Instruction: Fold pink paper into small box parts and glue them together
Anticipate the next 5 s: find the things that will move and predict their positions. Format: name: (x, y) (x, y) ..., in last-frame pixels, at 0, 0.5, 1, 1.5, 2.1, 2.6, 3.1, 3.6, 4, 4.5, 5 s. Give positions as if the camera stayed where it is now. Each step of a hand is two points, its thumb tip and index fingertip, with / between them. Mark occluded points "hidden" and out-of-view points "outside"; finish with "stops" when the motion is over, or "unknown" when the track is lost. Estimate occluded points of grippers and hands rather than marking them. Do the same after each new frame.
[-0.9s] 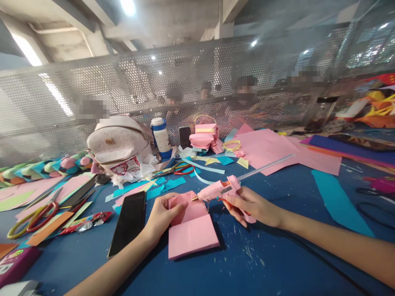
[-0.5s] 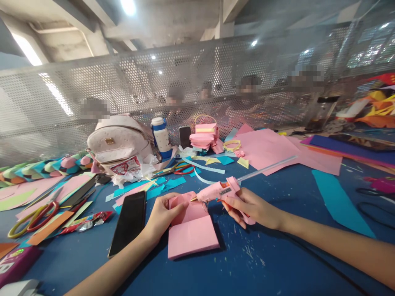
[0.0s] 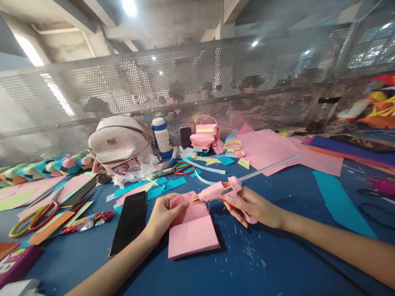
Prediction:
pink hot glue gun: (222, 190) (223, 191) (225, 186) (226, 186) (229, 185) (230, 184) (230, 183) (224, 188) (226, 184) (223, 191) (225, 189)
right hand: (224, 197)/(231, 212) (225, 198)/(234, 213) (227, 193)/(235, 208) (228, 192)/(236, 207) (231, 191)/(239, 206) (231, 191)/(239, 204) (233, 189)/(240, 204) (226, 195)/(231, 209) (229, 190)/(234, 204) (226, 200)/(234, 215) (228, 197)/(236, 211)

